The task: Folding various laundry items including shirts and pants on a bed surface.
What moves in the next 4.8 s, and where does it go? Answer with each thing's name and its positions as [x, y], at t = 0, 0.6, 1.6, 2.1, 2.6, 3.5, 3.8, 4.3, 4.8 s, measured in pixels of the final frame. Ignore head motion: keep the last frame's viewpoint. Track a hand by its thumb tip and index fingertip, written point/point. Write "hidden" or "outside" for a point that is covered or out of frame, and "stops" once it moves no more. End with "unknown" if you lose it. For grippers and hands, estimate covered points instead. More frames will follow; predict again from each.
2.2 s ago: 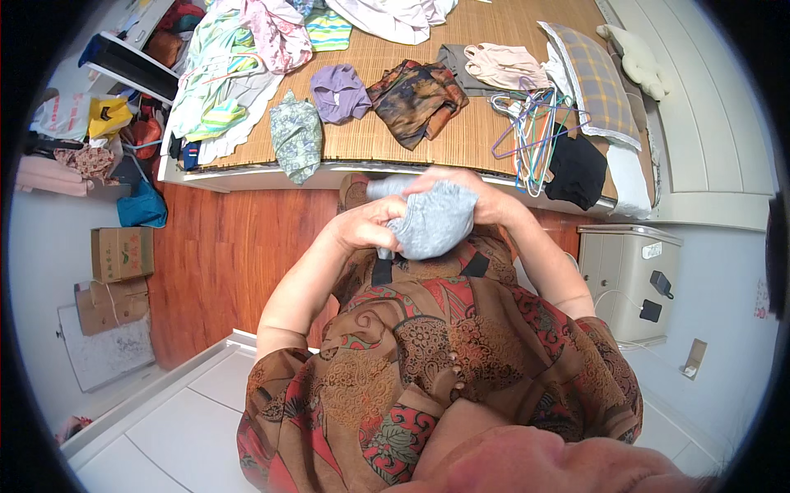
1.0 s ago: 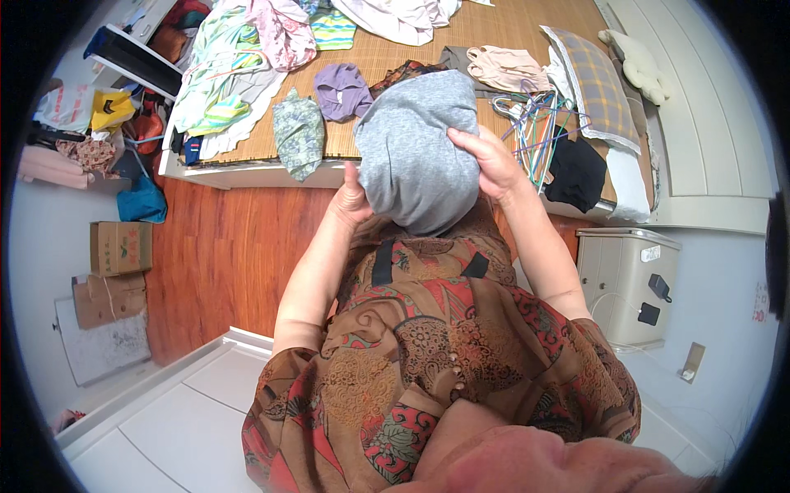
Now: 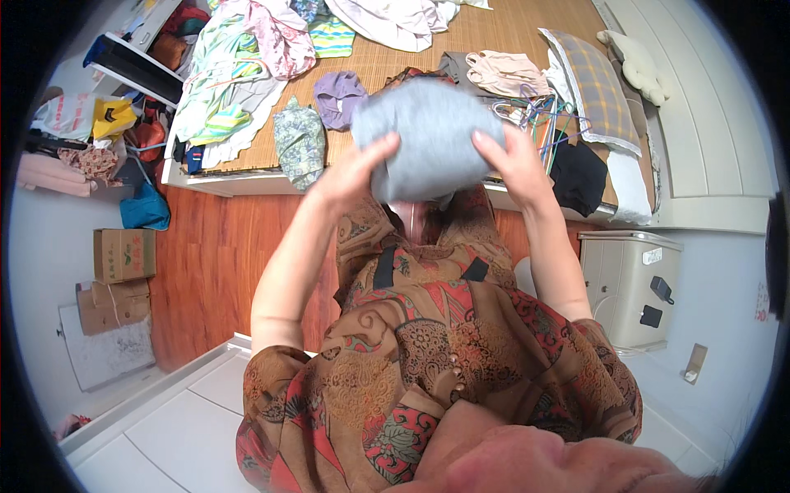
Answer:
light blue-gray garment: [427, 138] [440, 244] [428, 166] [451, 180] [440, 246] [437, 181] [428, 182] [404, 186] [408, 187]
left hand: [401, 138]/[411, 133] [365, 214]/[387, 220] [392, 139]/[397, 138] [401, 163]/[415, 168] [400, 210]/[415, 227] [406, 157]/[425, 162] [404, 164]/[416, 166] [384, 166]/[393, 169] [393, 161]/[401, 167]
right hand: [477, 142]/[470, 143] [452, 208]/[426, 227] [492, 124]/[458, 125] [478, 142]/[491, 118] [449, 264]/[425, 225] [456, 153]/[438, 156] [455, 151]/[437, 154] [419, 171]/[412, 167] [424, 176]/[414, 174]

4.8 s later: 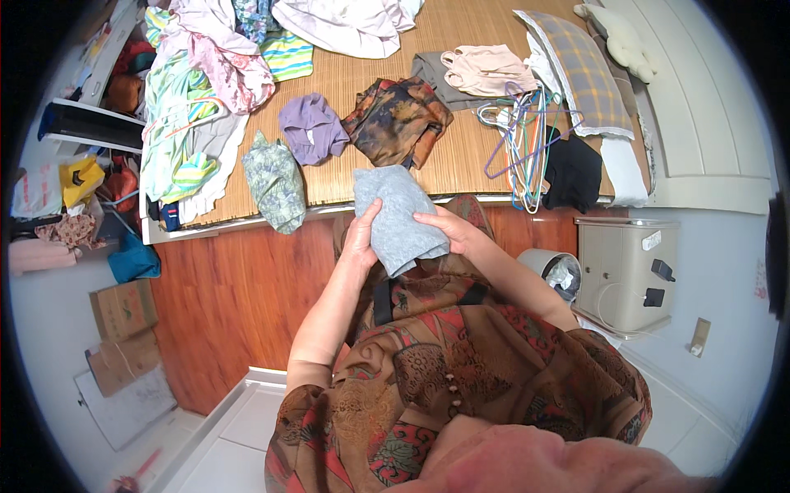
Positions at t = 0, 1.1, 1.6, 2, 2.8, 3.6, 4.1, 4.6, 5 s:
light blue-gray garment: [399, 218] [350, 77] stops
dark brown and orange patterned garment: [397, 121] [397, 121] [392, 117] [469, 73] [490, 72] stops
purple garment: [312, 127] [312, 127] [312, 127] [312, 127] [312, 127] [276, 127] stops
left hand: [379, 201]/[388, 199] [382, 175]/[359, 155] [389, 171]/[366, 161] [384, 171]/[363, 148] [390, 168]/[368, 146] [315, 133]/[292, 119] [277, 123]/[256, 120] [254, 96]/[232, 100] [235, 106]/[224, 113]
right hand: [415, 214]/[404, 208] [423, 116]/[432, 134] [410, 119]/[413, 119] [496, 55]/[487, 55] [413, 146]/[413, 128] stops

